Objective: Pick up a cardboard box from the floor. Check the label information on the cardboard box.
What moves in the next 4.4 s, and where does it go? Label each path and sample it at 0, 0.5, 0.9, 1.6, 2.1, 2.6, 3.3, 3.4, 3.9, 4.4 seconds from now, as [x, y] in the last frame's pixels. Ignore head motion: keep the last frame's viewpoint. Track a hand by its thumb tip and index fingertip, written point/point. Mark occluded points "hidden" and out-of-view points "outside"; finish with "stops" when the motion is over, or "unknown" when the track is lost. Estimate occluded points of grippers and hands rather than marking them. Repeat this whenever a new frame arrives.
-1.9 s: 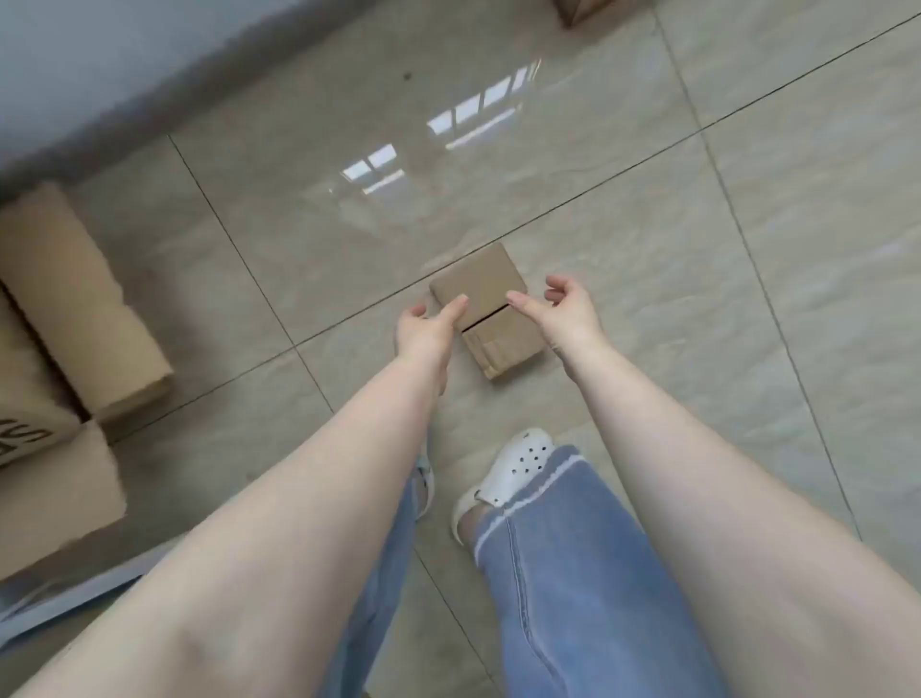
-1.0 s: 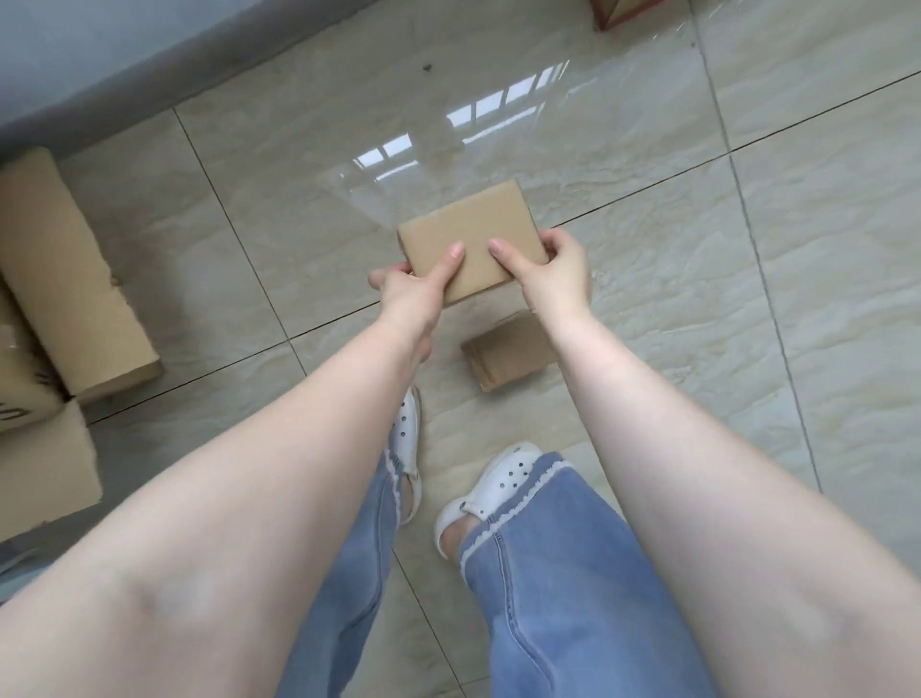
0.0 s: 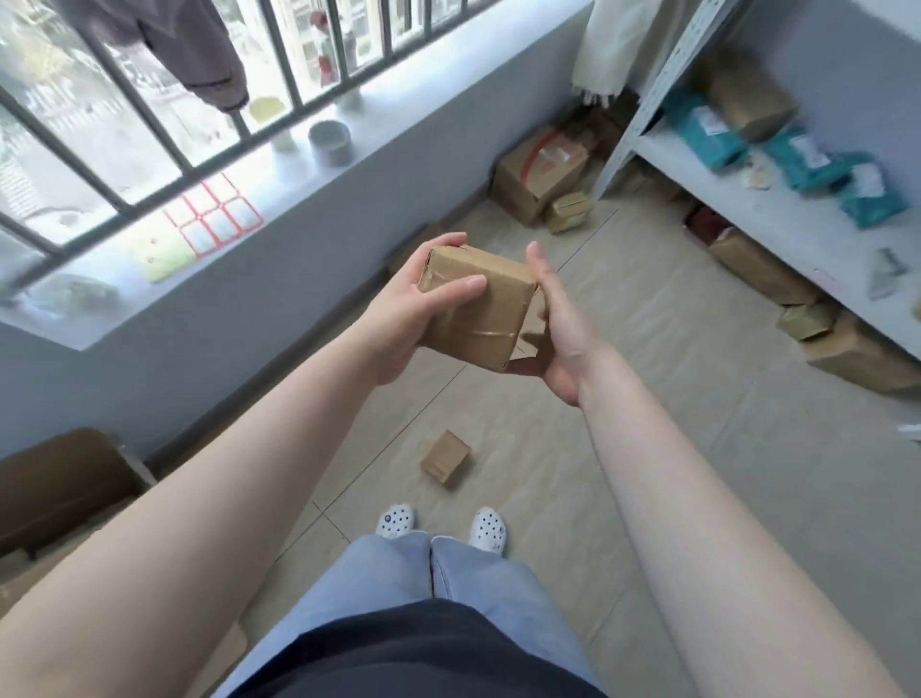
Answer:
cardboard box with China Post label: [478, 307] [477, 266] [432, 271] [466, 256] [495, 252] [491, 201] [624, 286] [663, 302] [854, 350] outside
left hand: [484, 286]/[472, 242] [462, 276]/[461, 218] [439, 254]/[428, 211] [456, 265]/[439, 219] [485, 239]/[418, 146] [492, 223]/[460, 205] [611, 315]/[603, 264] [654, 331]/[643, 282] [853, 371]/[810, 322] outside/[897, 248]
right hand: [523, 247]/[501, 271] [495, 252]/[481, 261] [483, 193]/[452, 232] [493, 250]/[566, 222] [506, 245]/[550, 224] [505, 224]/[515, 226] [612, 312]/[637, 303] [649, 327]/[668, 320] [853, 368]/[845, 363] outside

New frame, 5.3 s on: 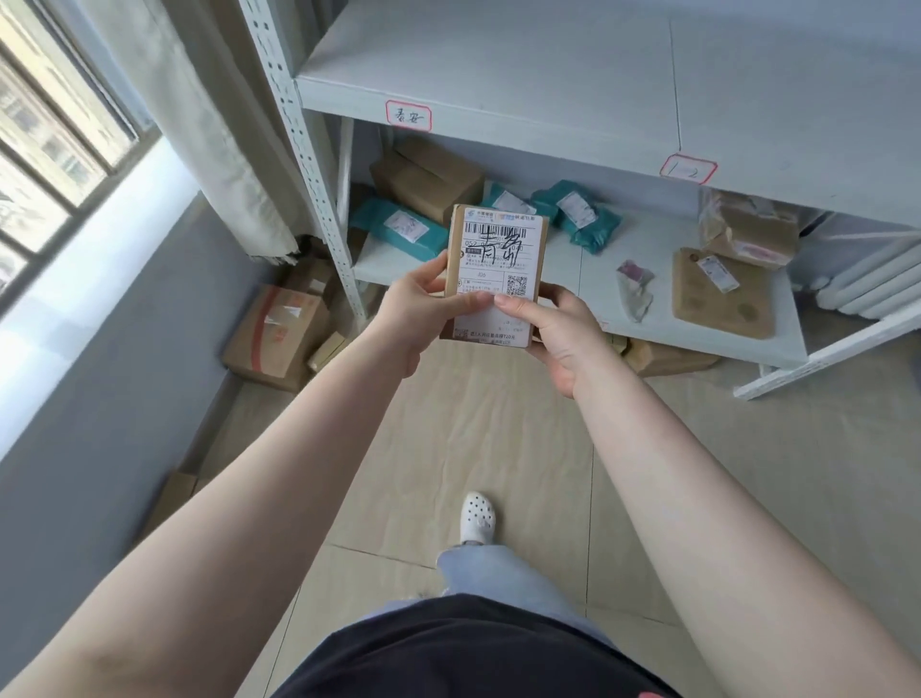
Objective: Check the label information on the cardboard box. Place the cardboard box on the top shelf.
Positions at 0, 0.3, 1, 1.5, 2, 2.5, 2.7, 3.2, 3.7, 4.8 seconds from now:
cardboard box with China Post label: [495, 275] [494, 181] [476, 29] outside outside outside outside outside outside outside
left hand: [493, 293]/[473, 258] [494, 198]/[465, 169] [469, 41]/[458, 22] outside outside outside outside outside outside outside
right hand: [492, 301]/[508, 287] [491, 208]/[501, 197] [467, 53]/[490, 64] outside outside outside outside outside outside outside

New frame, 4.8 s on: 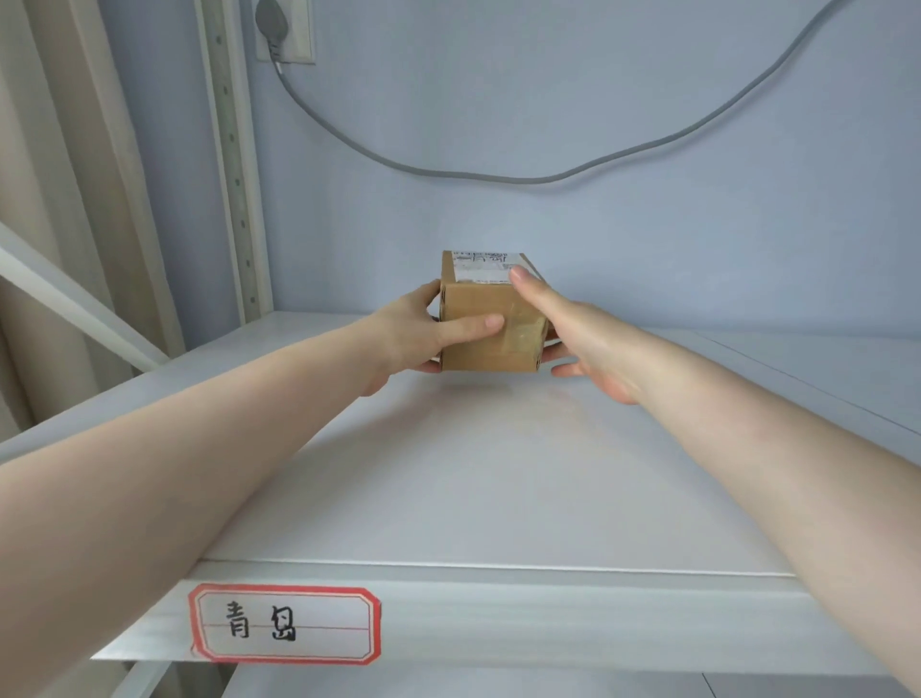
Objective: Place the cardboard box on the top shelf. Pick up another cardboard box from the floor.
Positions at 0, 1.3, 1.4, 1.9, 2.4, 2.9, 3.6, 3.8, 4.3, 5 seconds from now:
cardboard box with China Post label: [494, 311] [474, 330] [474, 330] [477, 328] [478, 328] [478, 328] [476, 333] [476, 333] [476, 333] hidden
left hand: [500, 315]/[481, 297] [474, 333]/[442, 346] [475, 334]/[443, 346] [475, 338]/[447, 338] [474, 333]/[444, 333] [477, 333]/[434, 325] [463, 328]/[408, 321] [422, 343]/[406, 346] [38, 581]/[36, 536] unknown
right hand: [504, 275]/[498, 321] [470, 342]/[496, 356] [473, 341]/[494, 354] [474, 338]/[498, 350] [471, 338]/[498, 353] [473, 338]/[501, 350] [504, 341]/[534, 346] [460, 350]/[481, 359] [113, 581]/[107, 602] unknown

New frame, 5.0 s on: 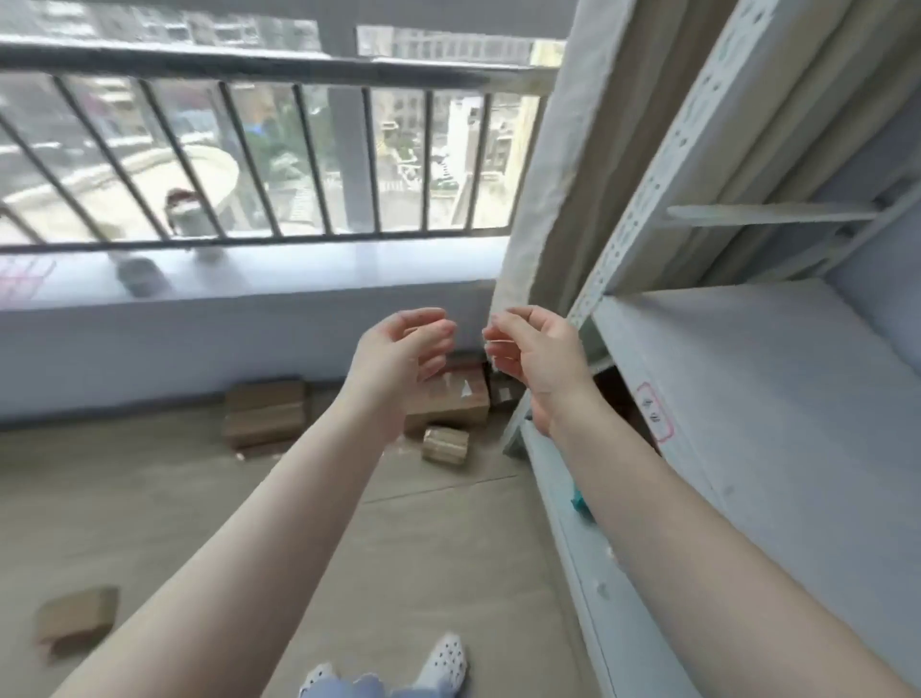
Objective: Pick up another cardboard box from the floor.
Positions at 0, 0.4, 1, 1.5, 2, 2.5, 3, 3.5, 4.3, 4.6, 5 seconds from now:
worn cardboard box with scribbled label: [76, 619] [76, 619] [76, 619] [76, 619] [76, 619] [76, 619] [76, 619] [76, 619] [76, 619] [71, 627] [5, 596]
left hand: [450, 327]/[448, 317] [129, 597]/[120, 593] outside outside outside outside outside outside [47, 616]/[60, 591] [64, 617]/[66, 602] outside
right hand: [491, 314]/[491, 320] [191, 548]/[186, 552] outside outside outside outside outside outside [43, 627]/[48, 650] [69, 623]/[68, 630] outside/[6, 607]

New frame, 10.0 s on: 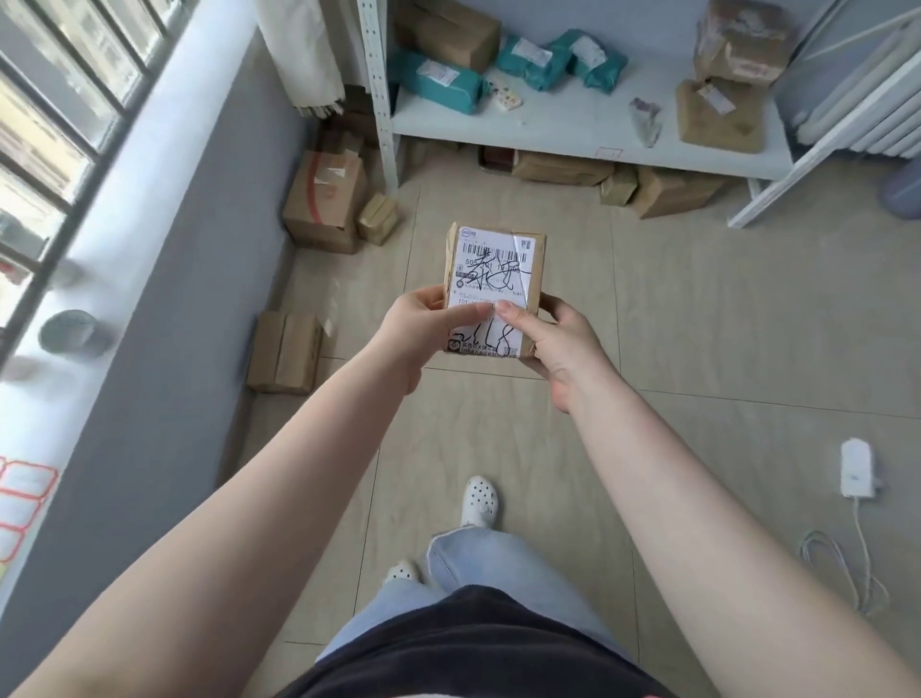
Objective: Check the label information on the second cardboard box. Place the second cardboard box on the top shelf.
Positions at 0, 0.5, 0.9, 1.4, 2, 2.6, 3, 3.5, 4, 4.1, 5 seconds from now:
worn cardboard box with scribbled label: [494, 291] [517, 163] [521, 52] outside outside outside outside outside outside stops
left hand: [490, 308]/[487, 297] [518, 176]/[514, 171] [522, 62]/[517, 64] outside outside outside outside outside outside outside outside
right hand: [496, 302]/[510, 290] [524, 165]/[533, 165] [525, 49]/[535, 58] outside outside outside outside outside outside outside outside

